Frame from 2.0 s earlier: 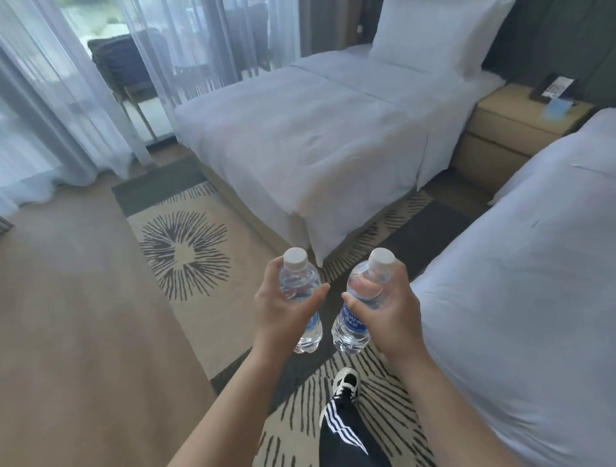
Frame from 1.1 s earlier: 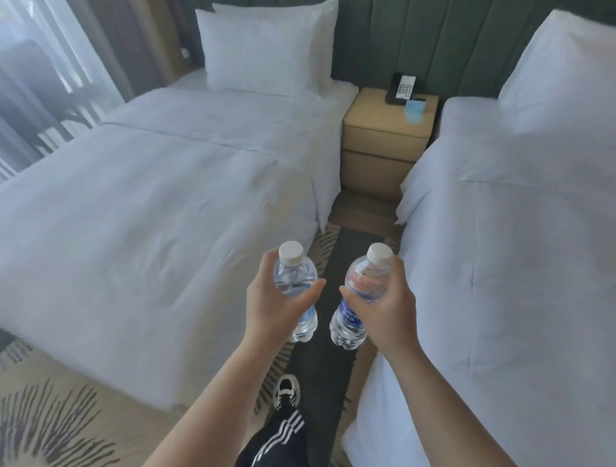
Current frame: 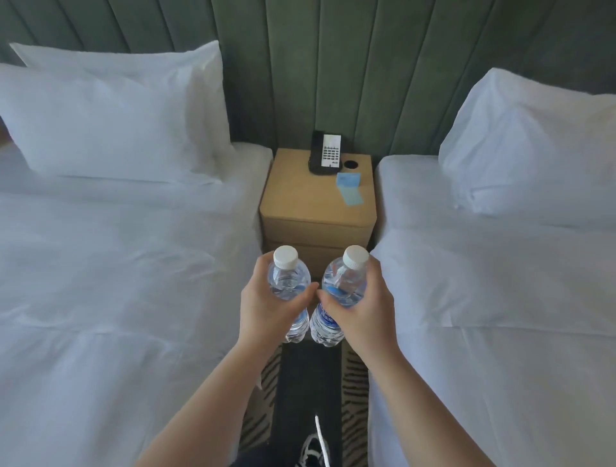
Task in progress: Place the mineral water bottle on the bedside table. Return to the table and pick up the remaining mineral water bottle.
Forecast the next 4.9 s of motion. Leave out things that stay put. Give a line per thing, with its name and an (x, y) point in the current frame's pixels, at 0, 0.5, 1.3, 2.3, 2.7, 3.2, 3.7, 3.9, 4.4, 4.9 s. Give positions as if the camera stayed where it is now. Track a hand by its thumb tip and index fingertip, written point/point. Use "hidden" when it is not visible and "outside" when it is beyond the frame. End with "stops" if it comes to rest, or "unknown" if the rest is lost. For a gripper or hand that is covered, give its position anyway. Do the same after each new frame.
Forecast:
clear water bottle with blue label: (291, 293) (303, 179) (310, 117) (285, 128) (285, 129) (284, 129) (284, 129) (284, 129) hidden hidden
clear water bottle with blue label: (340, 295) (335, 185) (336, 119) (300, 128) (300, 130) (299, 130) (299, 130) (299, 130) hidden hidden
left hand: (318, 286)/(287, 258) (321, 172)/(303, 162) (323, 115)/(310, 106) (293, 127)/(282, 122) (293, 128)/(281, 124) (285, 114)/(272, 113) (317, 126)/(315, 120) (339, 137)/(341, 130) (427, 216)/(442, 208) outside
right hand: (315, 291)/(348, 256) (319, 182)/(339, 163) (326, 117)/(338, 106) (294, 129)/(301, 120) (292, 130)/(302, 122) (306, 120)/(315, 115) (338, 132)/(346, 127) (362, 145)/(370, 141) (449, 254)/(466, 258) outside

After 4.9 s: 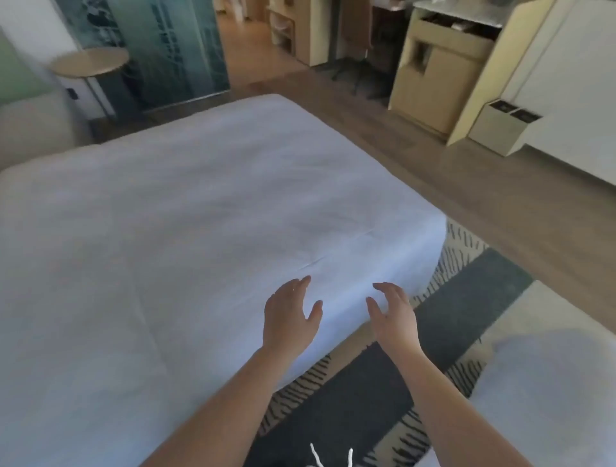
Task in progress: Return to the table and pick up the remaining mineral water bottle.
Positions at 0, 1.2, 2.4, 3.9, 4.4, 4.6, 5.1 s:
left hand: (319, 298)/(307, 273) (509, 184)/(503, 173) (473, 80)/(463, 76) (388, 21)/(380, 20) outside outside outside
right hand: (370, 295)/(373, 282) (539, 198)/(541, 199) (490, 80)/(488, 80) (397, 19)/(396, 21) outside outside outside

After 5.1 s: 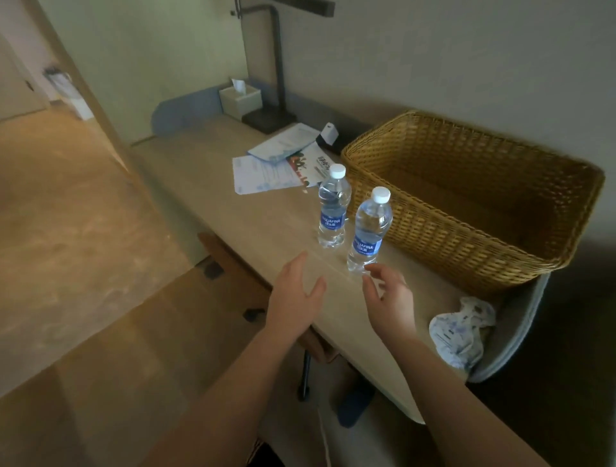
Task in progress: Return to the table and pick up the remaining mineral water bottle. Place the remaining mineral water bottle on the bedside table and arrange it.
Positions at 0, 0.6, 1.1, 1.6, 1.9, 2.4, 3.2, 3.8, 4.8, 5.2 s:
clear water bottle with blue label: (333, 207) (333, 207) (339, 213) (342, 240) (365, 310) outside hidden hidden hidden hidden
clear water bottle with blue label: (370, 231) (370, 231) (373, 235) (376, 291) (390, 391) outside hidden hidden hidden hidden
left hand: (322, 276)/(304, 250) (336, 213)/(319, 174) (346, 216)/(339, 184) (344, 242)/(345, 212) (361, 325)/(375, 283) outside unknown
right hand: (367, 277)/(365, 267) (348, 226)/(401, 220) (348, 215)/(391, 210) (351, 262)/(398, 268) (372, 346)/(428, 389) unknown

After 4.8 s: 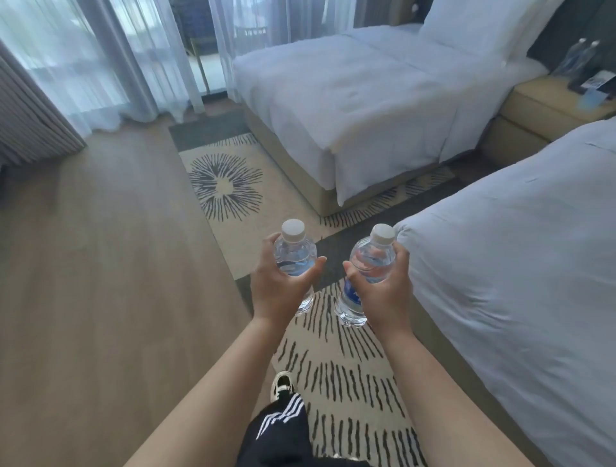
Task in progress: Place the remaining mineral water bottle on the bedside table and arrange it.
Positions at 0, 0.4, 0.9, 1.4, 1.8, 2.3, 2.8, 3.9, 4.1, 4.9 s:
clear water bottle with blue label: (295, 264) (323, 167) (392, 112) (435, 87) (451, 61) (490, 59) (543, 48) (576, 43) (576, 45) (554, 73)
clear water bottle with blue label: (367, 274) (377, 172) (438, 111) (466, 97) (476, 67) (513, 64) (567, 51) (601, 43) (601, 45) (572, 69)
left hand: (323, 260)/(288, 235) (343, 155)/(321, 135) (412, 99)/(397, 86) (453, 73)/(444, 64) (466, 47)/(459, 42) (504, 48)/(499, 39) (561, 33)/(552, 30) (597, 29)/(585, 29) (597, 32)/(586, 32) (567, 65)/(561, 62)
right hand: (346, 263)/(381, 239) (362, 160)/(394, 149) (429, 99)/(455, 94) (461, 84)/(485, 83) (472, 57)/(493, 53) (508, 56)/(528, 50) (561, 45)/(584, 37) (595, 39)/(614, 32) (594, 42)/(612, 34) (565, 65)/(579, 63)

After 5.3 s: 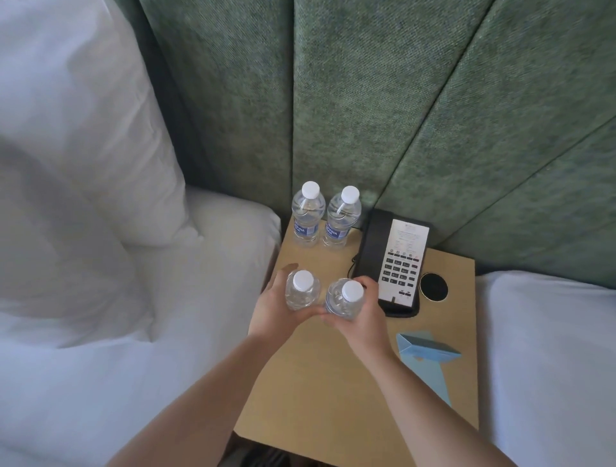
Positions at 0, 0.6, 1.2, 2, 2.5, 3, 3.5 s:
clear water bottle with blue label: (308, 214) (308, 214) (309, 214) (321, 203) (319, 209) stops
clear water bottle with blue label: (342, 218) (342, 218) (341, 219) (351, 210) (351, 216) stops
clear water bottle with blue label: (301, 292) (302, 293) (302, 293) (302, 293) (302, 293) (301, 274) (301, 241)
clear water bottle with blue label: (344, 301) (342, 302) (342, 302) (342, 302) (342, 302) (341, 287) (341, 250)
left hand: (329, 310)/(299, 265) (313, 204)/(291, 175) (322, 206)/(307, 194) (334, 198)/(309, 173) (317, 287)/(305, 253) (315, 284)/(305, 250) (308, 250)/(301, 215)
right hand: (316, 315)/(352, 280) (342, 213)/(368, 197) (337, 220)/(349, 195) (347, 209)/(367, 185) (341, 304)/(361, 256) (329, 302)/(338, 263) (332, 260)/(342, 222)

